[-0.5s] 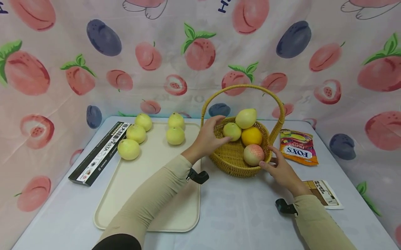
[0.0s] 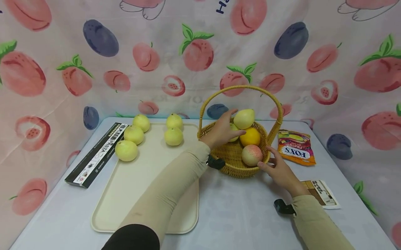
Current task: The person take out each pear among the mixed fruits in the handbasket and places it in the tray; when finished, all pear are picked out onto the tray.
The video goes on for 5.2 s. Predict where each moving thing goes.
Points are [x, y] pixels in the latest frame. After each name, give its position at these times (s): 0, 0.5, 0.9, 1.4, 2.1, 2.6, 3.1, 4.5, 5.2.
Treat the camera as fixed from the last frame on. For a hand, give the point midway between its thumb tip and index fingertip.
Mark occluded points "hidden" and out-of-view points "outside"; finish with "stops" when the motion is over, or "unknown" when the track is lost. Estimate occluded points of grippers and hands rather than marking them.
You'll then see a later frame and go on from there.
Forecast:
pale yellow pear: [244, 119] [245, 119] [245, 119] [245, 120] [243, 126] [239, 130] [235, 134] [209, 152] [190, 155]
left hand: [242, 120] [247, 120] [247, 121] [245, 119] [244, 125] [242, 127] [237, 131] [209, 151] [190, 153]

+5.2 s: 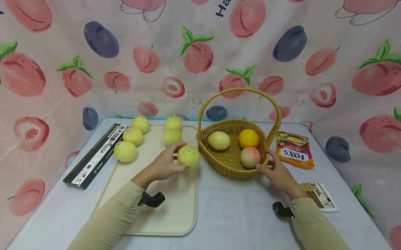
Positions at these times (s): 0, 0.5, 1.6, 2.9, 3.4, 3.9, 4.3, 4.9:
pale yellow pear: [189, 156] [177, 158] [170, 159] [170, 153] stops
left hand: [189, 155] [177, 156] [170, 156] [169, 151] [169, 150] [169, 150] [172, 142] [200, 151]

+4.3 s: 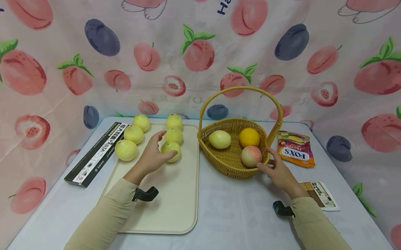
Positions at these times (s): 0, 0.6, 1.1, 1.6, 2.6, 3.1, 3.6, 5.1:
pale yellow pear: [220, 140] [220, 140] [220, 140] [220, 140] [221, 139] [225, 140] [227, 142] [230, 143]
left hand: [172, 141] [201, 150] [225, 144] [232, 135] [228, 130] [230, 136] [232, 141] [233, 144]

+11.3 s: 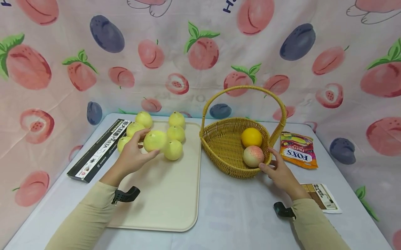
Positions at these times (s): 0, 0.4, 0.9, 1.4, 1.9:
pale yellow pear: [155, 142] [150, 145] [147, 149] [149, 152] [149, 156]
left hand: [156, 140] [150, 143] [147, 148] [149, 150] [148, 155]

